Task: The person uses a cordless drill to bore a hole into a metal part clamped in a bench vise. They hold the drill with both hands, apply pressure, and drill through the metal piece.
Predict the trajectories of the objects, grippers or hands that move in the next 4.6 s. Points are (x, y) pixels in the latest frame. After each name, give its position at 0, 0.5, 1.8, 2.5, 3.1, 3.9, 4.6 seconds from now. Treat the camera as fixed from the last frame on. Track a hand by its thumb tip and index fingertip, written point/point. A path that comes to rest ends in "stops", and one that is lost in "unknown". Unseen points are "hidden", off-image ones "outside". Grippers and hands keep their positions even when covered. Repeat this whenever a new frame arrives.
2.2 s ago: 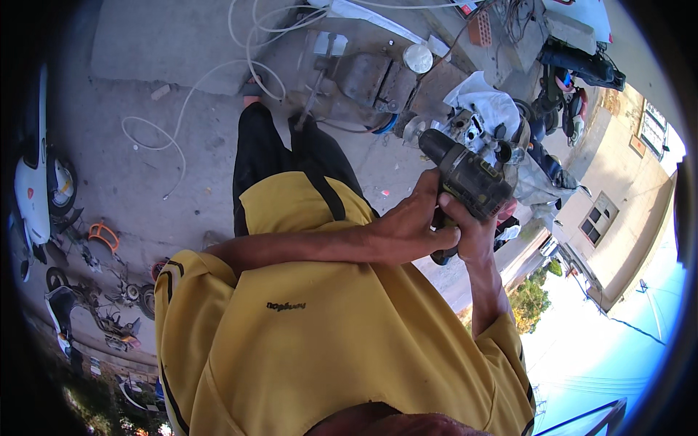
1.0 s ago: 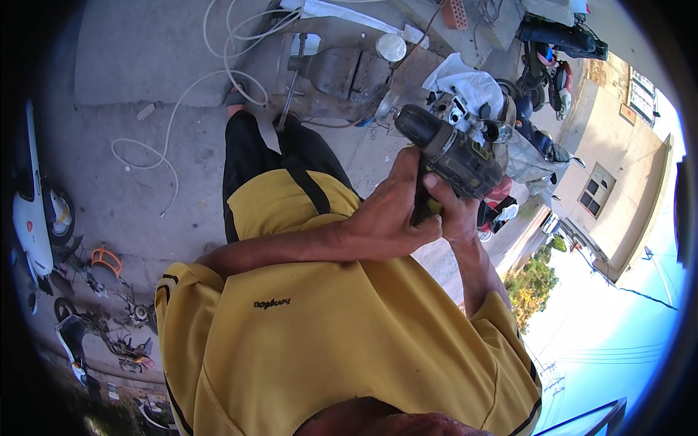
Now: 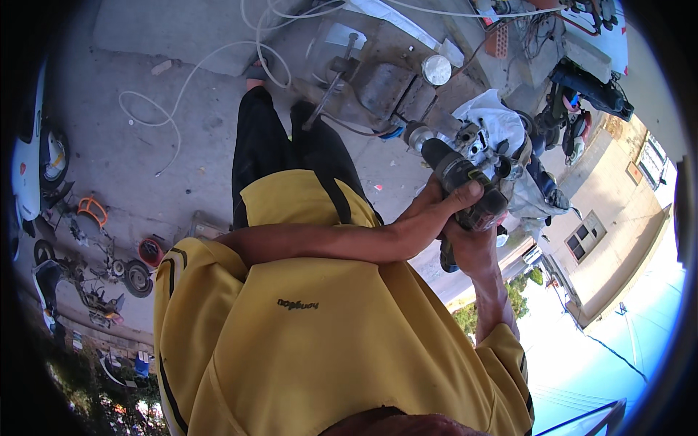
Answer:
left hand: (475, 186)/(465, 173) (477, 181)/(466, 171) (477, 178)/(469, 166) (478, 175)/(476, 166) (473, 173)/(474, 164) (474, 174)/(479, 170) (473, 174)/(479, 170)

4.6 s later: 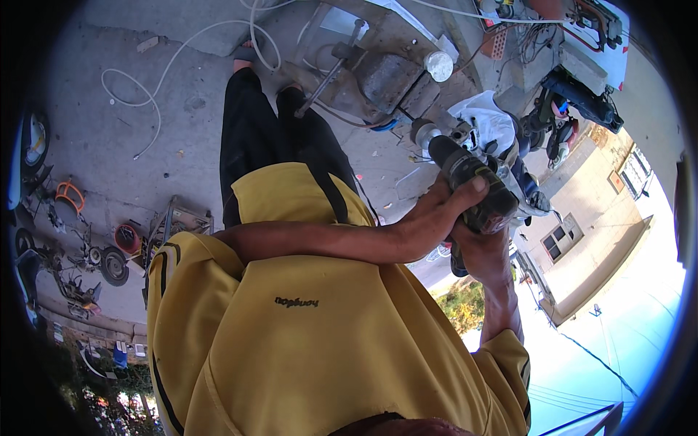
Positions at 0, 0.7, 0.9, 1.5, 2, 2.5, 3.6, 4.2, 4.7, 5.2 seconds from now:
black and yellow cordless drill: (473, 182) (473, 181) (473, 180) (476, 183) (476, 183) (477, 182) (483, 175) (480, 171) stops
left hand: (479, 179)/(479, 174) (479, 180)/(478, 174) (480, 179)/(479, 170) (486, 182)/(475, 173) (487, 181)/(477, 172) (487, 182)/(478, 172) (488, 179)/(485, 168) (485, 177)/(483, 161) stops

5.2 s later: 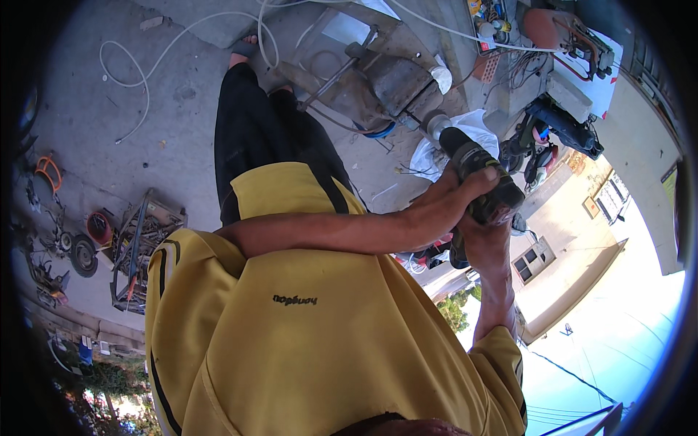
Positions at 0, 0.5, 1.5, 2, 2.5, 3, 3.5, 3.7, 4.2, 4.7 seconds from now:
left hand: (490, 171)/(482, 164) (485, 172)/(484, 171) (494, 175)/(481, 166) (494, 174)/(480, 167) (494, 173)/(485, 172) (490, 173)/(482, 167) (488, 177)/(479, 169) (487, 178)/(478, 170) (491, 185)/(483, 176) (481, 176)/(475, 172)
right hand: (456, 206)/(466, 186) (450, 212)/(462, 187) (456, 210)/(468, 185) (455, 210)/(467, 188) (457, 209)/(469, 187) (452, 210)/(465, 187) (449, 213)/(462, 187) (447, 213)/(462, 187) (450, 217)/(467, 191) (442, 210)/(452, 194)

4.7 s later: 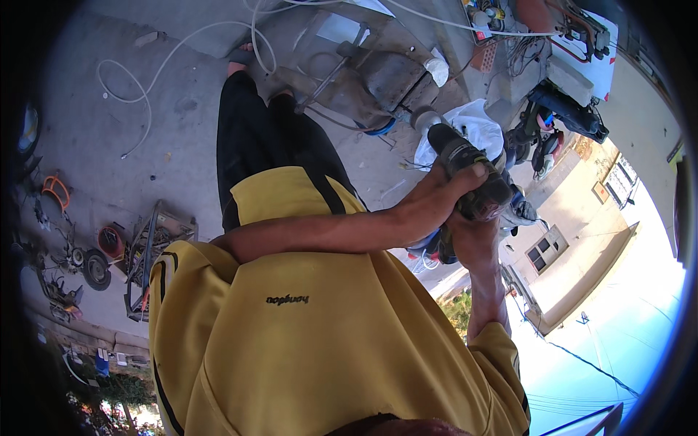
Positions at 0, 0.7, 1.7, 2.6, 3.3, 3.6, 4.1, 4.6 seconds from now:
black and yellow cordless drill: (469, 168) (466, 201) (467, 169) (467, 170) (471, 171) (474, 164) stops
left hand: (480, 165)/(476, 162) (475, 200)/(470, 208) (480, 158)/(482, 175) (479, 160)/(482, 175) (481, 159)/(483, 170) (482, 155)/(486, 167) (483, 149)/(490, 171) (486, 152)/(486, 166)
right hand: (445, 203)/(454, 186) (434, 235)/(443, 206) (443, 206)/(449, 190) (443, 207)/(450, 190) (445, 205)/(452, 184) (447, 203)/(454, 182) (448, 201)/(454, 183) (446, 203)/(458, 173)

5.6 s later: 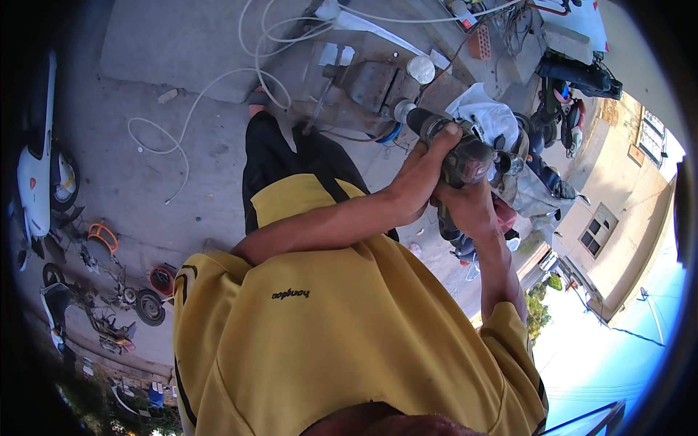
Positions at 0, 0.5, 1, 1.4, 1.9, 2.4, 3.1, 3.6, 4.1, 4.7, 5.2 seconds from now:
black and yellow cordless drill: (450, 143) (459, 156) (446, 145) (455, 138) (448, 141) (462, 138) (455, 138) (455, 141) (449, 169) (443, 162) (459, 146)
left hand: (452, 125)/(463, 145) (469, 146)/(470, 158) (445, 124)/(458, 144) (456, 121)/(468, 142) (447, 121)/(461, 142) (461, 120)/(475, 144) (454, 120)/(471, 144) (454, 121)/(471, 147) (456, 154)/(457, 173) (447, 141)/(459, 162) (466, 127)/(466, 141)
right hand: (434, 182)/(436, 158) (438, 191)/(443, 170) (434, 181)/(438, 158) (441, 173)/(443, 153) (435, 178)/(437, 156) (445, 178)/(447, 160) (442, 177)/(445, 155) (441, 179)/(446, 157) (430, 202)/(434, 182) (428, 201)/(433, 173) (437, 181)/(442, 157)

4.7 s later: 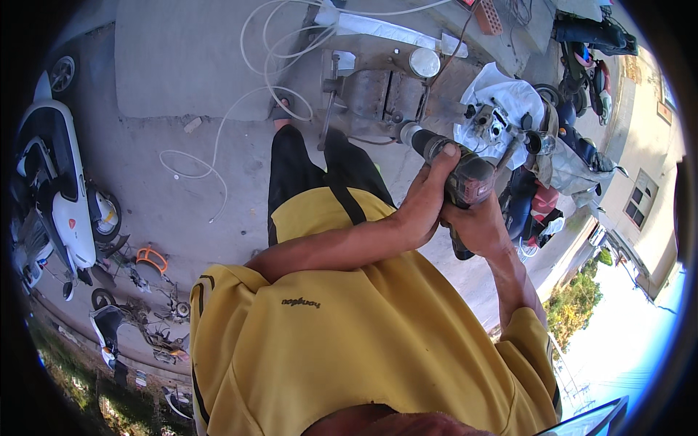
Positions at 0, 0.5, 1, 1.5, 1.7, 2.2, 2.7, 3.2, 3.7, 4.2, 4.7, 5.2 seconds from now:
black and yellow cordless drill: (453, 165) (464, 145) (455, 143) (455, 139) (455, 136) (457, 138) (457, 134) (458, 140) (462, 148) (463, 145) (465, 144) (462, 153)
left hand: (449, 144)/(470, 162) (463, 127)/(474, 138) (451, 125)/(468, 140) (453, 122)/(473, 141) (454, 117)/(475, 136) (453, 118)/(475, 137) (451, 115)/(475, 135) (453, 121)/(478, 140) (459, 133)/(482, 146) (452, 126)/(484, 144) (455, 125)/(482, 142) (455, 138)/(481, 153)
right hand: (442, 206)/(446, 176) (446, 187)/(450, 159) (439, 188)/(445, 157) (438, 184)/(442, 152) (443, 182)/(443, 151) (442, 185)/(444, 157) (447, 180)/(444, 152) (450, 187)/(447, 159) (452, 199)/(456, 166) (458, 194)/(459, 159) (453, 193)/(457, 162) (453, 201)/(455, 172)

